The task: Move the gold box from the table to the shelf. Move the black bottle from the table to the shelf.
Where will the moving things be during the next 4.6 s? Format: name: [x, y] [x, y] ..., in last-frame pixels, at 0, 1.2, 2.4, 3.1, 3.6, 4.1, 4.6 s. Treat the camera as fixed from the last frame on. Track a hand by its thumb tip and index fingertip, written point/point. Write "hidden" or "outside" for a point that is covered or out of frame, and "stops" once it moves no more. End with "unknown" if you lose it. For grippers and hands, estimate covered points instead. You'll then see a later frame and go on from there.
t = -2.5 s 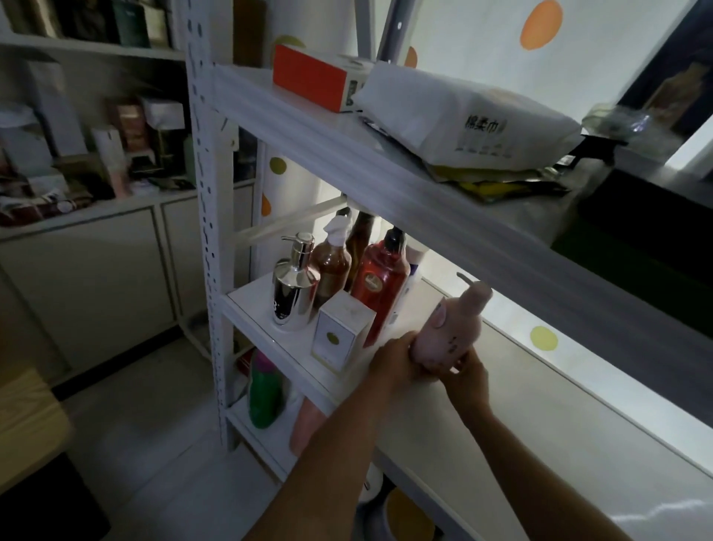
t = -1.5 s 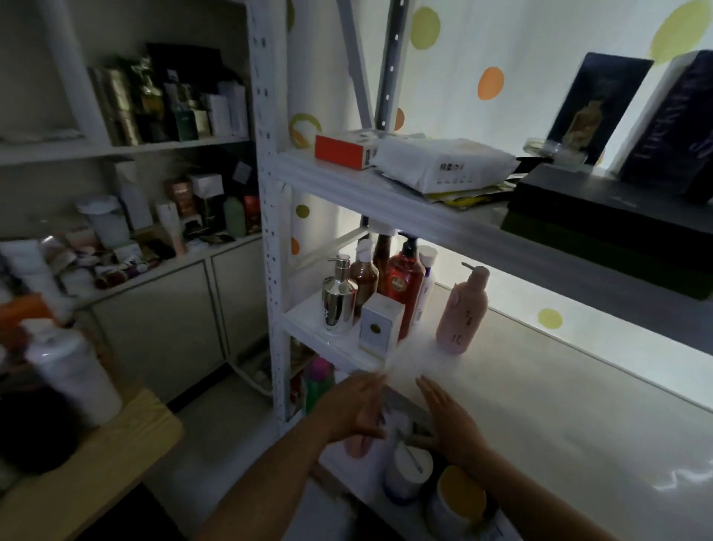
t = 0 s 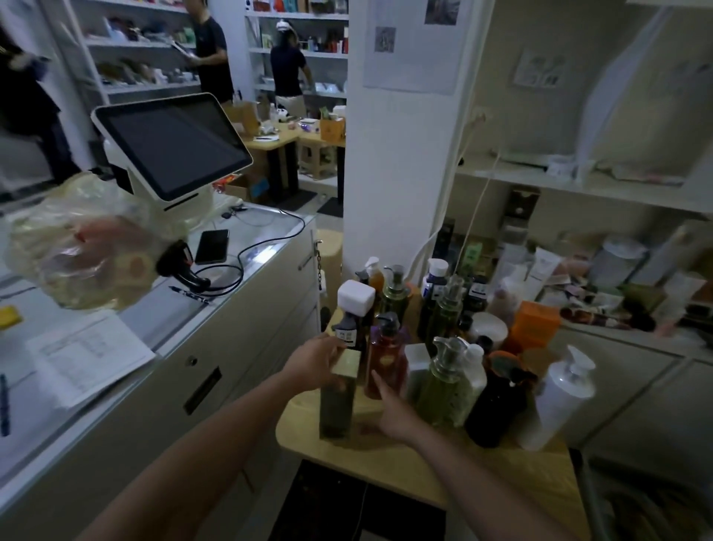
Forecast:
tall gold box: [339, 395] outside hidden hidden hidden hidden hidden
black bottle with white labels: [346, 332] [346, 332] [346, 332] [346, 332] [346, 332] [346, 332] [346, 351]
right hand: [360, 423]/[373, 367] outside unknown

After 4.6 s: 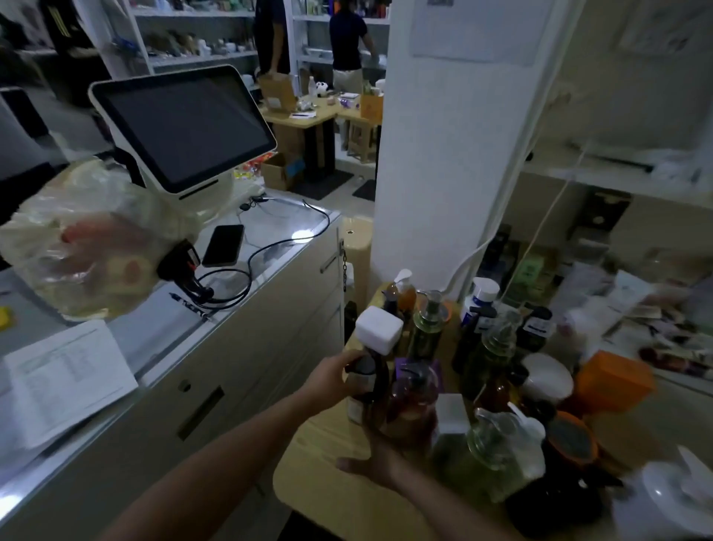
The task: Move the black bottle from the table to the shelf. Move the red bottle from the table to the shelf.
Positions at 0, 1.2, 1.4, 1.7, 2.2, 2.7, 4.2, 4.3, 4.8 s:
black bottle with white labels: [362, 388] outside outside hidden hidden hidden hidden hidden hidden
left hand: [361, 385]/[365, 353] outside outside unknown
right hand: [331, 454]/[362, 405] outside outside unknown

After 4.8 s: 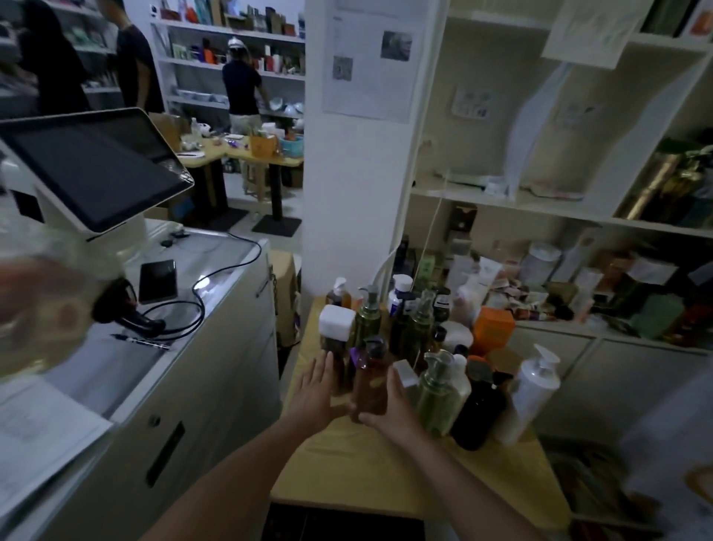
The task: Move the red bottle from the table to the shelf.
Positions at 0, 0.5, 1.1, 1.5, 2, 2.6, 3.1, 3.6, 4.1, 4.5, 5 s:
red pump bottle: [370, 383] [371, 373] [354, 420] [401, 450] outside hidden hidden hidden hidden hidden hidden
left hand: [357, 402]/[326, 348] [381, 371]/[371, 349] [363, 393]/[359, 383] [417, 411]/[417, 399] outside unknown
right hand: [352, 415]/[391, 362] [376, 384]/[388, 345] [354, 436]/[365, 403] [391, 480]/[402, 450] outside unknown

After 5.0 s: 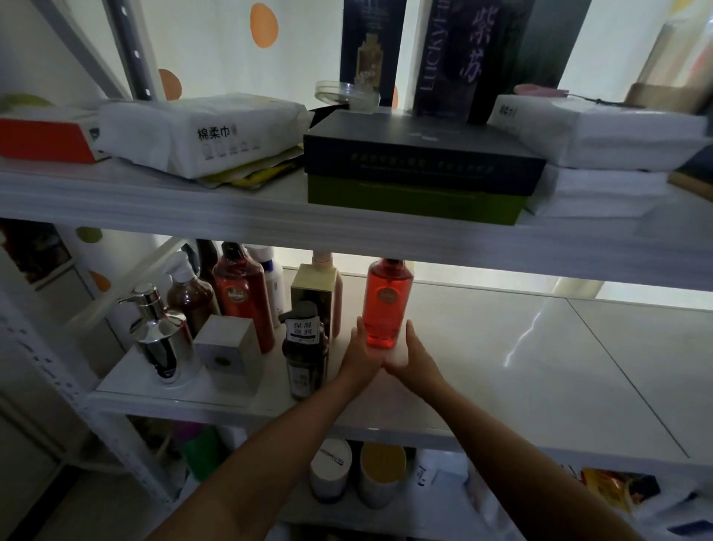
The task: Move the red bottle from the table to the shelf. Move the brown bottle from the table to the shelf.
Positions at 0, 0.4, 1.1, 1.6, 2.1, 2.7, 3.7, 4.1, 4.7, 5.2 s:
brown bottle with white square cap: hidden hidden hidden hidden hidden hidden hidden outside [420, 438] [404, 332]
left hand: [394, 338]/[373, 329] [388, 455]/[371, 398] outside unknown
right hand: [382, 355]/[398, 325] [396, 478]/[410, 408] outside unknown

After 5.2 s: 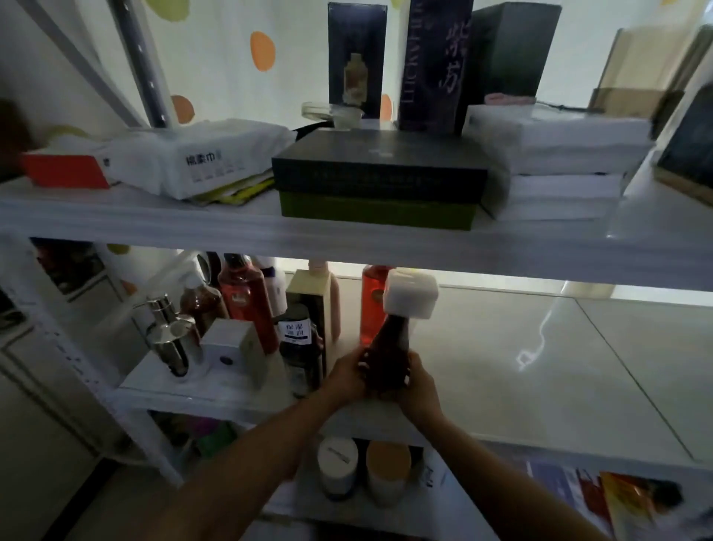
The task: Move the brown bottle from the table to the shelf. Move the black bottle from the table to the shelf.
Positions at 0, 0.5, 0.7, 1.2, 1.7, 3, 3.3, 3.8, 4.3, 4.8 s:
left hand: [368, 381]/[372, 356] [375, 378]/[374, 347] [385, 386]/[373, 352] [331, 502]/[297, 442] outside unknown
right hand: [382, 379]/[397, 350] [374, 378]/[394, 344] [372, 396]/[396, 350] [328, 536]/[360, 438] outside unknown

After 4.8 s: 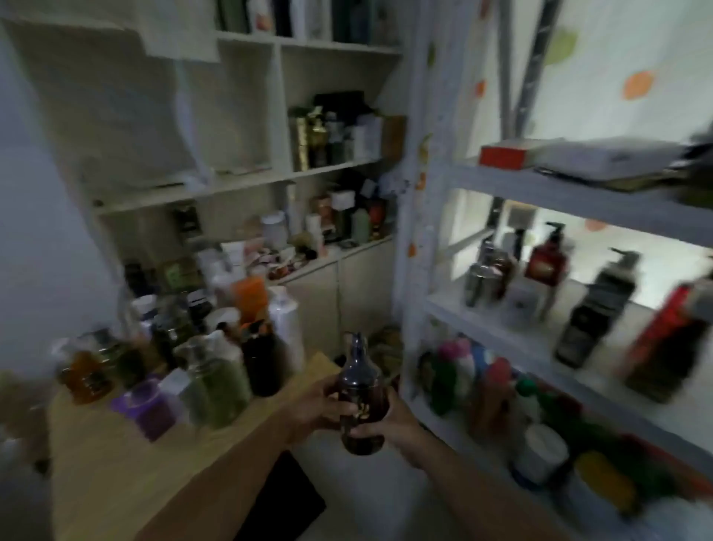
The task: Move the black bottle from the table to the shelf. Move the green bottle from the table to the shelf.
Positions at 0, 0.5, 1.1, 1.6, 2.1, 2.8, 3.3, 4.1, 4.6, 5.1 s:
dark round pump bottle: [361, 402] [675, 495] outside outside outside outside outside hidden hidden hidden
left hand: [359, 416]/[362, 389] [656, 512]/[659, 475] outside outside outside outside outside [296, 410]/[252, 376] [117, 436]/[62, 420] [110, 377]/[61, 358]
right hand: [344, 439]/[359, 391] [641, 518]/[660, 484] outside outside outside outside outside [321, 420]/[325, 367] [122, 452]/[136, 393] [101, 378]/[134, 343]

